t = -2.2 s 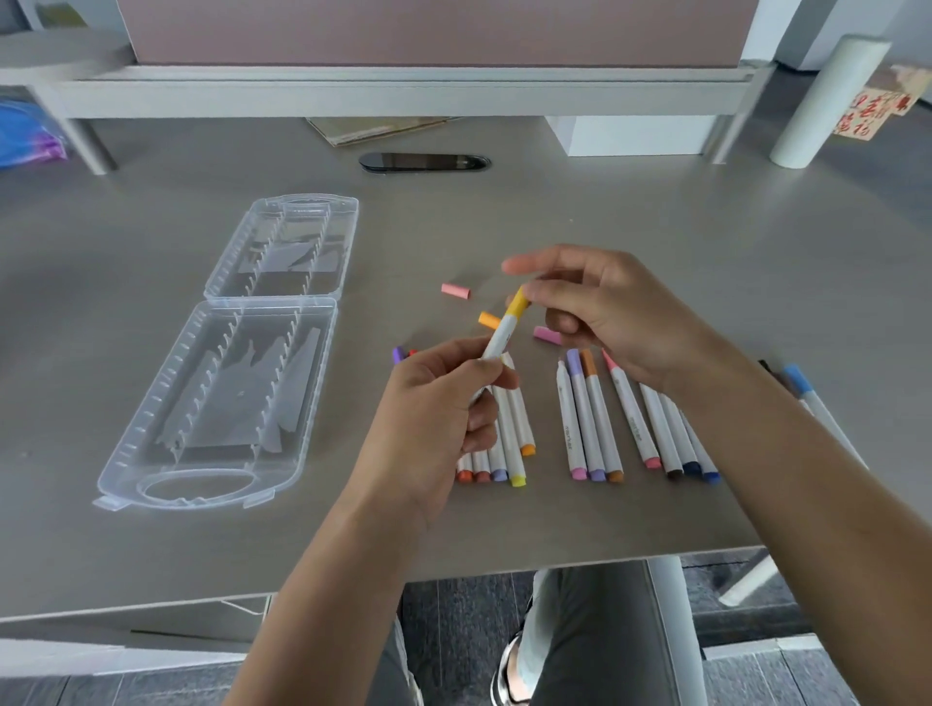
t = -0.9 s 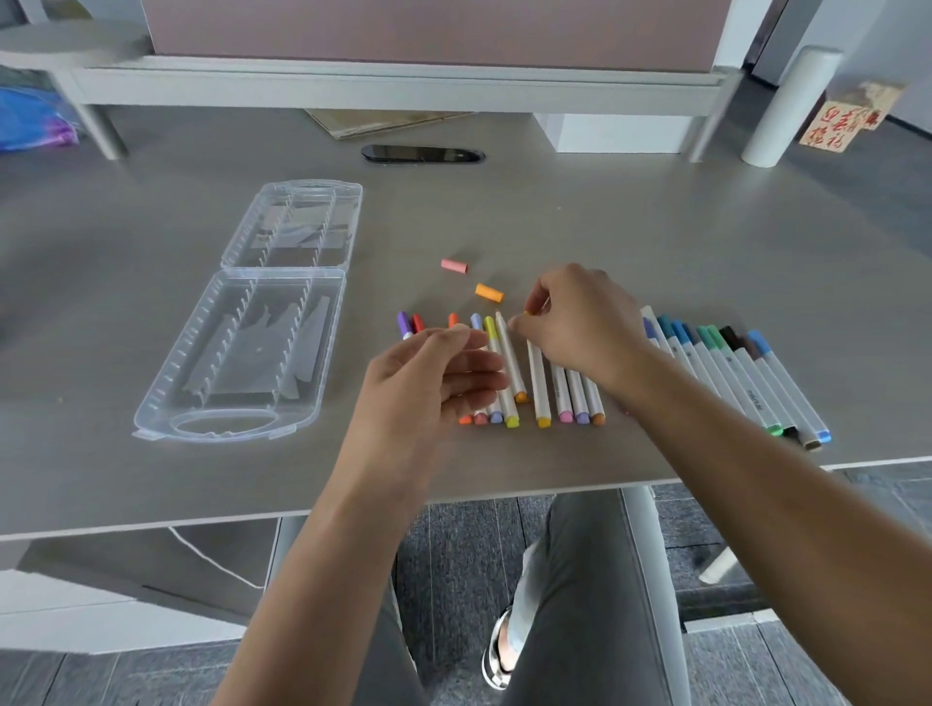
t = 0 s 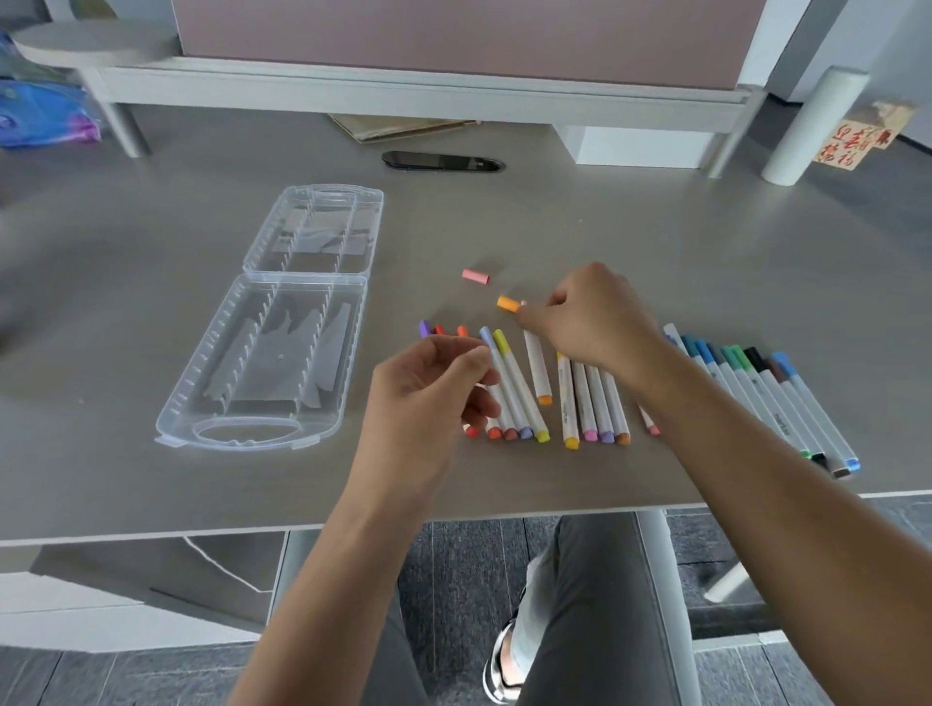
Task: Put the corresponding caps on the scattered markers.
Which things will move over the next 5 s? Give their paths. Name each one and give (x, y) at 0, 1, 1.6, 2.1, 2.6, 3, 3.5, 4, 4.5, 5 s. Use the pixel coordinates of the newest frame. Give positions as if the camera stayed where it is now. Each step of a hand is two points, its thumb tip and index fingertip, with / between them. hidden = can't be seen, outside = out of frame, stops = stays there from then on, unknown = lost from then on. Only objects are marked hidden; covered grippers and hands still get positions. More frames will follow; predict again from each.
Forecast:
orange marker: (536, 360) (468, 314) (520, 340) (539, 359) (546, 358) (551, 388) stops
orange marker cap: (508, 304) (507, 283) (539, 288) (554, 300) (549, 297) hidden hidden hidden (538, 340) (538, 340)
salmon pink marker: (505, 418) (505, 418) (505, 418) (505, 418) (505, 418) (505, 418) (505, 418) (489, 399) (483, 327) (442, 307)
left hand: (475, 356)/(490, 363) (471, 331)/(489, 319) (517, 351)/(536, 336) (544, 364)/(559, 341) (550, 356)/(570, 349) (449, 350)/(477, 351) (401, 378)/(432, 379) (403, 385)/(425, 391) (494, 336)/(495, 329) (455, 323)/(460, 297)
right hand: (518, 309)/(557, 336) (513, 288)/(512, 283) (556, 288)/(521, 278) (560, 283)/(554, 283) (555, 281)/(548, 277) (529, 320)/(544, 325) (482, 349)/(497, 351) (479, 334)/(511, 339) (483, 276)/(499, 306) (463, 268)/(470, 266)

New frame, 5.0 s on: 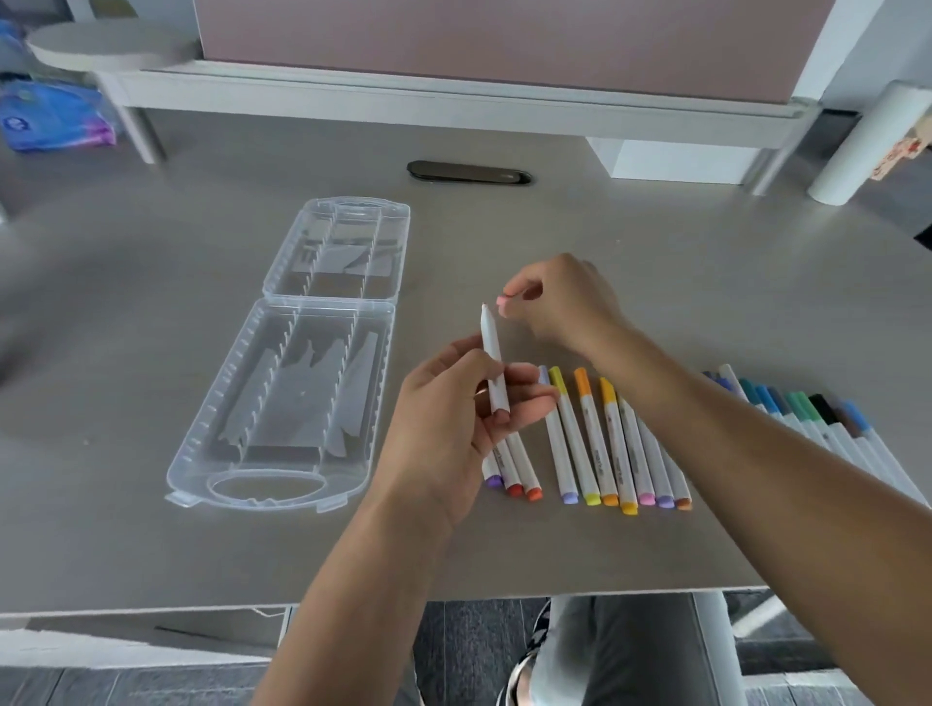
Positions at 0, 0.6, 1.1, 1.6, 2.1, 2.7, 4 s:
salmon pink marker: (494, 364) (529, 374) (568, 413) (581, 446) (555, 451) hidden hidden
salmon pink marker cap: (504, 303) (527, 299) (545, 330) (546, 345) (544, 362) (531, 376) (531, 376)
bright pink marker: (636, 451) (636, 451) (636, 451) (636, 451) (636, 451) (636, 451) (619, 399)
left hand: (498, 370)/(504, 341) (532, 378)/(541, 346) (555, 395)/(569, 376) (560, 411)/(581, 399) (477, 395)/(507, 407) (543, 409)/(573, 426) (623, 425)/(644, 423)
right hand: (499, 297)/(505, 294) (527, 285)/(520, 289) (550, 312)/(543, 314) (557, 328)/(547, 327) (532, 344)/(544, 356) (629, 363)/(637, 381) (635, 338)/(634, 355)

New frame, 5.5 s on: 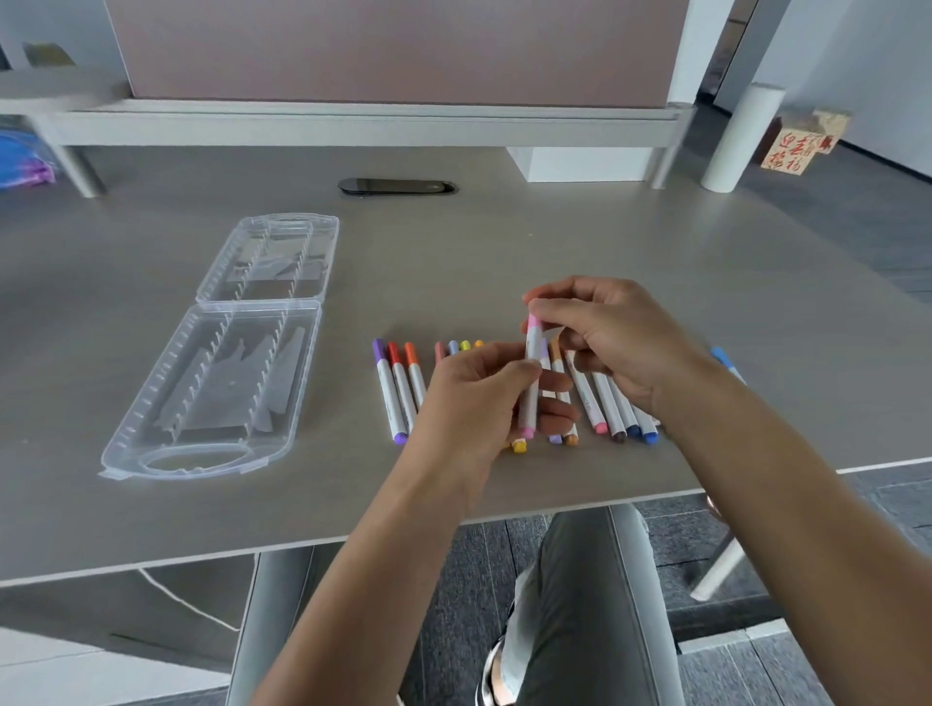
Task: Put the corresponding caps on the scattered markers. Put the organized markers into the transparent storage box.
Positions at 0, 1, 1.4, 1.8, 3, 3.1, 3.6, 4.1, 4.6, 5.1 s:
clear plastic storage box: (237, 345) (237, 345) (226, 338) (406, 314) (677, 576) (662, 559) (630, 498) (621, 484) (594, 441) (595, 441)
bright pink marker: (532, 374) (547, 424) stops
left hand: (529, 362)/(547, 359) (353, 379)/(334, 354) (272, 397)/(285, 383) (369, 443)/(385, 440) (520, 698)/(533, 703) (508, 672)/(517, 681) (493, 586)/(503, 604) (546, 551)/(513, 487) (515, 482)/(500, 442) (578, 453)/(543, 418)
right hand: (534, 303)/(529, 305) (494, 310)/(506, 334) (464, 332)/(475, 367) (561, 378)/(539, 408) (766, 587)/(714, 608) (749, 575)/(693, 594) (701, 532)/(652, 534) (701, 489)/(691, 525) (630, 429)/(650, 399) (665, 404)/(663, 389)

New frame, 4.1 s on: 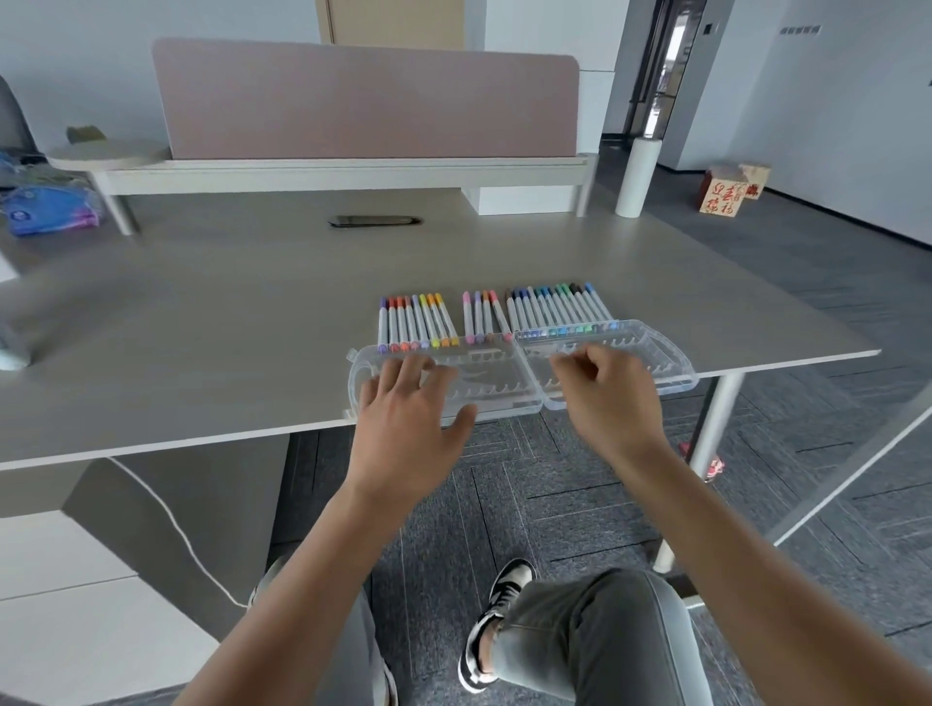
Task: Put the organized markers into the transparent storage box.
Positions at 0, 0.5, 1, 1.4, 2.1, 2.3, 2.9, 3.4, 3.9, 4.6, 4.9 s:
black marker: (585, 304) (585, 304) (585, 304) (585, 304) (576, 283) (574, 280) (574, 264) (577, 265) (469, 311) (372, 363) (375, 368)
dark brown marker: (513, 314) (513, 314) (513, 314) (513, 314) (513, 314) (513, 314) (506, 306) (515, 282) (397, 328) (326, 359) (334, 364)
left hand: (470, 405)/(451, 376) (453, 375)/(446, 362) (490, 348)/(472, 338) (523, 286)/(513, 301) (499, 277)/(497, 284) (500, 286)/(497, 289) (500, 287)/(496, 290) (521, 265)/(506, 274) (392, 307)/(403, 318) (321, 334)/(330, 342) (326, 337)/(333, 343)
right hand: (562, 357)/(562, 385) (533, 347)/(553, 337) (553, 327)/(555, 322) (598, 298)/(590, 303) (577, 289)/(590, 282) (570, 282)/(586, 281) (571, 267)/(595, 287) (575, 264)/(581, 286) (467, 305)/(467, 317) (368, 345)/(381, 345) (374, 351)/(384, 358)

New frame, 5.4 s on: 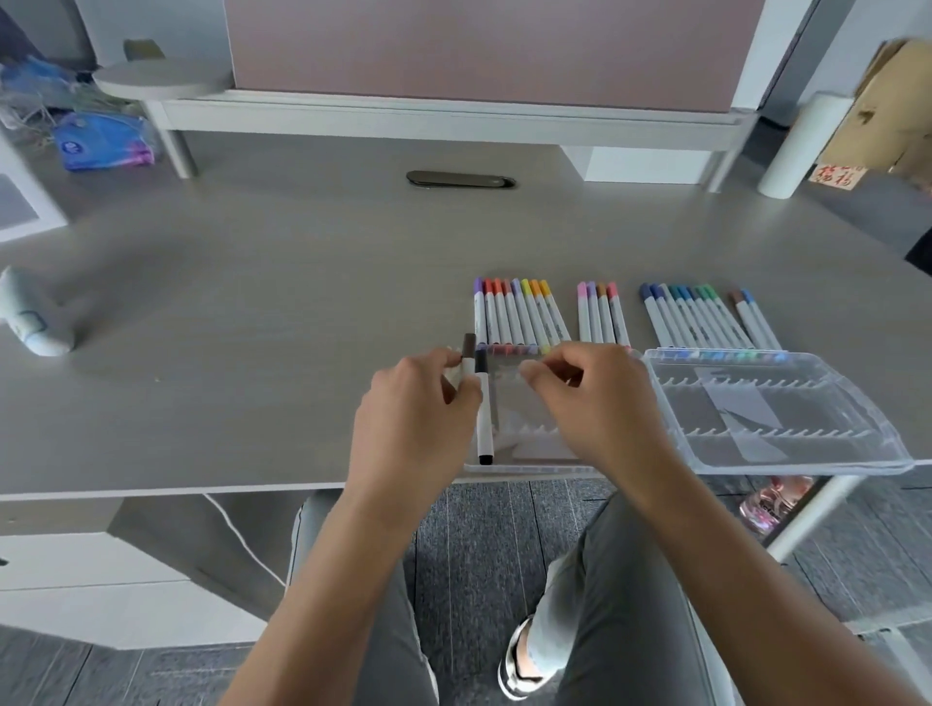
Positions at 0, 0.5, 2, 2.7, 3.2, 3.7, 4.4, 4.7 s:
dark brown marker: (467, 371) (499, 377) (498, 401) stops
reddish brown marker: (751, 322) (751, 322) (751, 322) (733, 323) (758, 294) (798, 295) (826, 294) (824, 299)
left hand: (466, 370)/(466, 356) (507, 374)/(493, 364) (746, 314)/(711, 329) (695, 313)/(680, 319) (700, 306)/(690, 313) (696, 297)/(706, 295) (717, 296)/(712, 295) (740, 287)/(730, 294)
right hand: (524, 364)/(532, 378) (571, 359)/(572, 387) (761, 317)/(778, 323) (721, 295)/(753, 312) (746, 274)/(794, 291) (802, 269)/(803, 294) (830, 268)/(828, 294) (831, 277)/(810, 294)

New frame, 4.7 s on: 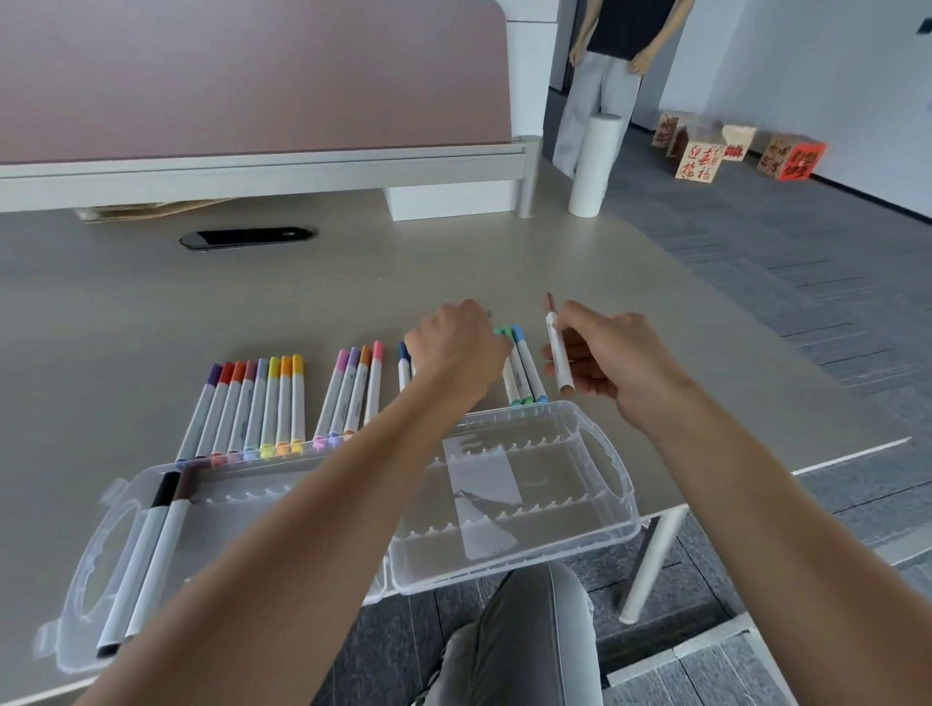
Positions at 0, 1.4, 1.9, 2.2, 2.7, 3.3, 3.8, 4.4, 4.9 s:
reddish brown marker: (558, 345) (208, 532) (195, 542) (199, 538) hidden hidden hidden (196, 505) (196, 505)
gray marker: hidden (89, 541) (117, 531) (120, 533) (213, 485) (225, 480) (222, 485) stops
left hand: (497, 335)/(479, 346) (13, 552)/(42, 545) (44, 539)/(68, 534) (45, 543)/(75, 534) (168, 525)/(181, 490) (183, 518)/(199, 504) (214, 486)/(218, 474) (418, 373)/(411, 383) (446, 357)/(425, 366)
right hand: (555, 323)/(546, 340) (177, 514)/(207, 516) (170, 517)/(198, 546) (169, 521)/(198, 539) (253, 474)/(268, 494) (249, 472)/(262, 506) (308, 440)/(301, 472) (498, 363)/(491, 388) (533, 347)/(524, 369)

